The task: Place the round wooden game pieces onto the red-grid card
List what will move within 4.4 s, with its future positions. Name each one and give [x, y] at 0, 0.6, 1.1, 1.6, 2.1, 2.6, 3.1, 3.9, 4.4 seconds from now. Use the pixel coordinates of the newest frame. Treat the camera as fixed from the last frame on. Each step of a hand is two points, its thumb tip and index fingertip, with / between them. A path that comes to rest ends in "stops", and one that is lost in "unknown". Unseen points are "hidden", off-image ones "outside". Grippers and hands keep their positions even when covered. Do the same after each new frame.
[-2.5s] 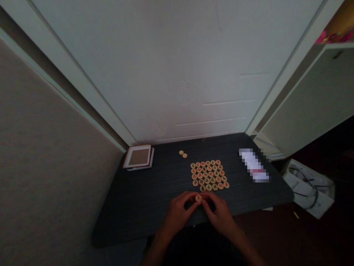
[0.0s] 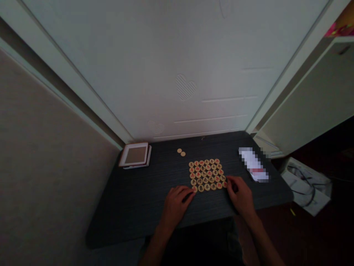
round wooden game piece: [183, 154] [183, 154] [183, 154] [183, 156] [181, 183] [188, 192] [196, 203] [196, 202] [196, 197]
left hand: [194, 195]/[195, 192] [194, 195]/[195, 192] [183, 159]/[184, 150] [182, 161]/[185, 157] [181, 186]/[186, 180] [199, 208]/[197, 202] [200, 207]/[197, 203] [197, 199]/[197, 199] [196, 200]/[194, 197]
right hand: [228, 183]/[226, 179] [227, 183]/[226, 179] [231, 181]/[228, 178] [233, 181]/[229, 178] [229, 187]/[226, 183] [197, 209]/[194, 207] [198, 208]/[196, 206] [197, 207]/[195, 199] [200, 204]/[194, 191]

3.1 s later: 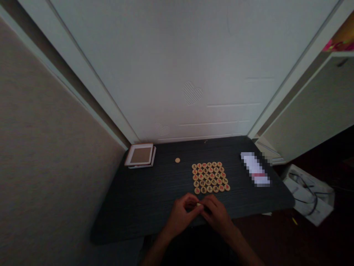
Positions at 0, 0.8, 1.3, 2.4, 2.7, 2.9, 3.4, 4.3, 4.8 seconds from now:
round wooden game piece: [199, 204] [199, 202] [199, 198] [200, 197] [202, 197] [214, 189] [228, 160] [225, 163] [225, 164]
left hand: [203, 207]/[199, 204] [200, 199]/[200, 200] [199, 201]/[198, 198] [199, 201]/[200, 195] [199, 202]/[200, 195] [198, 200]/[199, 196] [197, 199]/[198, 198] stops
right hand: [200, 208]/[198, 207] [200, 207]/[198, 200] [203, 205]/[198, 192] [203, 204]/[198, 192] [203, 203]/[200, 193] [214, 193]/[213, 187] [230, 157]/[229, 158] [225, 161]/[226, 164] [225, 161]/[225, 163]

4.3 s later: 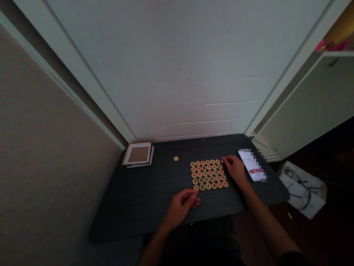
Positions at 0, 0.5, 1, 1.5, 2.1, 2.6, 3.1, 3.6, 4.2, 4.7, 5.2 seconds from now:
round wooden game piece: [176, 159] [176, 159] [176, 159] [176, 158] [191, 194] [193, 195] [193, 196] [196, 196] [195, 194] [194, 195] [194, 191]
left hand: [197, 195]/[198, 195] [196, 196]/[197, 195] [177, 171]/[177, 165] [177, 163]/[179, 160] [195, 198]/[195, 193] [194, 193]/[195, 189] [198, 200]/[196, 191] [195, 196]/[196, 195] [195, 194]/[195, 193] [193, 190]/[195, 191] [195, 194]/[195, 189]
right hand: [223, 158]/[224, 161] [223, 159]/[223, 161] [228, 158]/[226, 159] [225, 175]/[222, 176] [198, 197]/[193, 192] [197, 202]/[192, 192] [197, 202]/[192, 196] [198, 201]/[193, 195] [198, 202]/[193, 192] [196, 200]/[193, 192] [198, 199]/[194, 186]

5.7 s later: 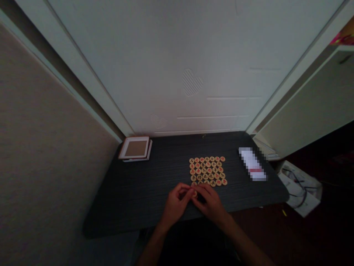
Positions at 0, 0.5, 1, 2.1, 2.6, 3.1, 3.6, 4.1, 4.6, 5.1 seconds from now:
round wooden game piece: [194, 193] [193, 188] [197, 190] [226, 152] [215, 151] [215, 153] stops
left hand: [194, 190]/[193, 191] [193, 192]/[193, 185] [196, 197]/[196, 189] [192, 193]/[194, 190] [192, 193]/[193, 191] [192, 193]/[193, 191] [191, 192]/[193, 192] [174, 179]/[179, 183] [132, 149]/[128, 143] [122, 144]/[121, 147]
right hand: [194, 198]/[191, 188] [197, 195]/[193, 185] [197, 192]/[195, 189] [227, 153]/[226, 149] [215, 151]/[215, 152] [215, 152]/[217, 154] [219, 149]/[218, 150] [232, 167]/[228, 171] [230, 177]/[225, 182] [233, 175]/[227, 181]

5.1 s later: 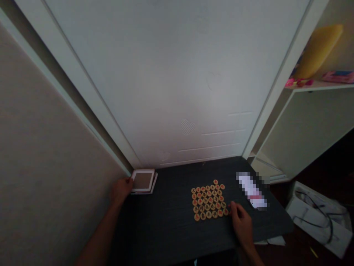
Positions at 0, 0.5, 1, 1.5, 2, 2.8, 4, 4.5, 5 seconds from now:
printed cardboard box lid: [142, 180] [158, 182] [189, 197] [192, 202] [180, 184] [192, 171] stops
white cardboard box tray: [144, 184] [144, 184] [144, 184] [144, 184] [144, 184] [144, 184] [145, 184] [159, 187] [195, 205]
folded white sheet with red grid: hidden hidden [142, 188] [142, 188] [142, 188] [142, 188] [145, 188] [157, 192] [192, 215]
left hand: [133, 179]/[132, 181] [150, 177]/[152, 175] [176, 205]/[177, 197] [178, 213]/[179, 203] [169, 185]/[171, 183] [185, 173]/[183, 171] [152, 191]/[146, 180] [163, 197]/[156, 184] [198, 227]/[186, 200]
right hand: [232, 205]/[229, 212] [225, 206]/[224, 203] [198, 196]/[196, 194] [205, 196]/[201, 190] [206, 190]/[206, 182] [234, 201]/[233, 201] [234, 204]/[231, 206] [226, 206]/[223, 207] [206, 204]/[202, 199]

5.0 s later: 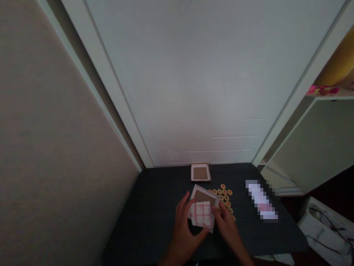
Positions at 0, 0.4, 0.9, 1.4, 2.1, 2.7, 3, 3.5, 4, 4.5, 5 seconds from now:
white cardboard box tray: [203, 205] [205, 218] [201, 215] [207, 224] [205, 225] [206, 226] [204, 228] [204, 229] [203, 227] [203, 225] [205, 225]
folded white sheet with red grid: [201, 214] [207, 225] [200, 218] [204, 223] [201, 223] [203, 228] [202, 228] [203, 229] [203, 225] [204, 223] [205, 223]
left hand: [205, 227]/[195, 199] [203, 216]/[202, 206] [193, 205]/[197, 204] [194, 209]/[200, 207] [192, 208]/[198, 209] [193, 211]/[198, 211] [191, 210]/[198, 211] [200, 218]/[199, 210] [198, 217]/[198, 208] [199, 216]/[199, 209] [200, 215]/[201, 209]
right hand: [214, 206]/[209, 201] [217, 211]/[218, 195] [207, 234]/[199, 233] [204, 215]/[202, 217] [207, 223]/[200, 207] [206, 217]/[201, 218] [205, 216]/[201, 217] [204, 215]/[200, 216] [207, 215]/[202, 207] [211, 214]/[211, 206] [211, 214]/[209, 212]

